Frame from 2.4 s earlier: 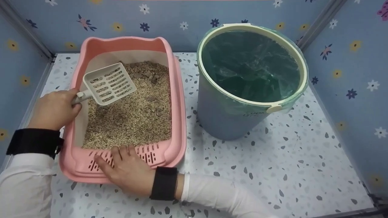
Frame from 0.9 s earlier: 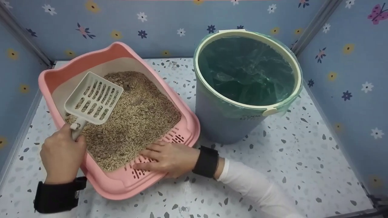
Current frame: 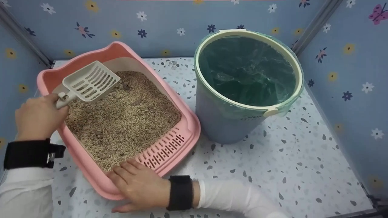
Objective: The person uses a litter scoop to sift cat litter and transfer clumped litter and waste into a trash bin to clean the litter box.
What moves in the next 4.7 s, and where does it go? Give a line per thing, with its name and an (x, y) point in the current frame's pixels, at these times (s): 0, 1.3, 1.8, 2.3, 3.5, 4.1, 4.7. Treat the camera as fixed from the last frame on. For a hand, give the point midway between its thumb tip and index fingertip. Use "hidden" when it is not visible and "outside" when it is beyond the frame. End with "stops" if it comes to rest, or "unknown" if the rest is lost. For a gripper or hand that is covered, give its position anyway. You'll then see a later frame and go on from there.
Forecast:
pink litter box: (118, 120) (114, 119) (108, 116) (105, 114) (107, 113) (104, 109) (101, 112)
white slotted litter scoop: (89, 84) (70, 66) (79, 69) (83, 72) (87, 75) (87, 71) (79, 81)
left hand: (60, 104) (57, 101) (58, 101) (61, 101) (55, 92) (56, 91) (50, 104)
right hand: (107, 189) (110, 179) (113, 177) (111, 178) (95, 163) (95, 165) (111, 170)

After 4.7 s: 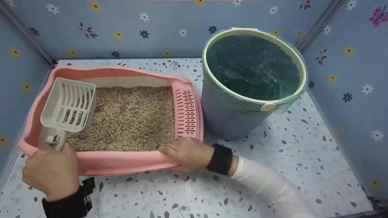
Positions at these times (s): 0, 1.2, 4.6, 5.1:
white slotted litter scoop: (69, 107) (85, 116) hidden hidden
left hand: (53, 148) (58, 141) unknown
right hand: (160, 157) (187, 146) (287, 53) (287, 53)

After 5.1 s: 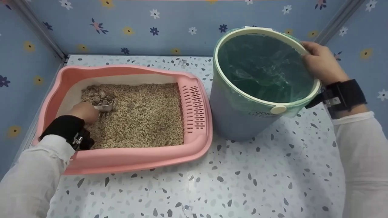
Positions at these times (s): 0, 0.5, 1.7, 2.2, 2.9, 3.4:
white slotted litter scoop: hidden (103, 90) (137, 93) (143, 80) (133, 67) (136, 69)

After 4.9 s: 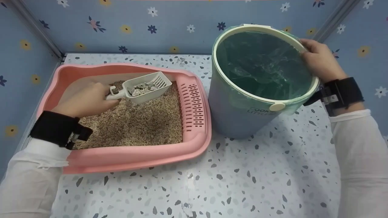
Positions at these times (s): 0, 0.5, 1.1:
left hand: (110, 99) (109, 102) (108, 91)

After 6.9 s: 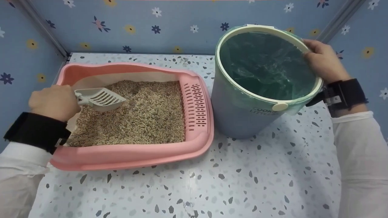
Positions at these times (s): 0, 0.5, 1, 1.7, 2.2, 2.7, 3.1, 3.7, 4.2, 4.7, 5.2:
white slotted litter scoop: (105, 99) (110, 113) (111, 113) (117, 109) (123, 105) (128, 104) (133, 96) (134, 87) (145, 94) (150, 87) (151, 81)
left hand: (71, 105) (77, 109) (78, 112) (95, 111) (108, 109) (118, 105) (119, 107) (118, 101) (119, 104) (118, 99) (127, 93)

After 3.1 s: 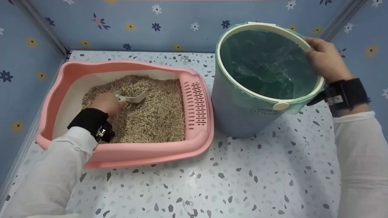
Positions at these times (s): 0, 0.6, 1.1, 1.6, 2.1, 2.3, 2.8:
white slotted litter scoop: (133, 94) (134, 85) (145, 92) (150, 85) (151, 79) (150, 74) (143, 69)
left hand: (119, 105) (117, 100) (119, 103) (118, 98) (127, 91) (128, 87) (126, 80)

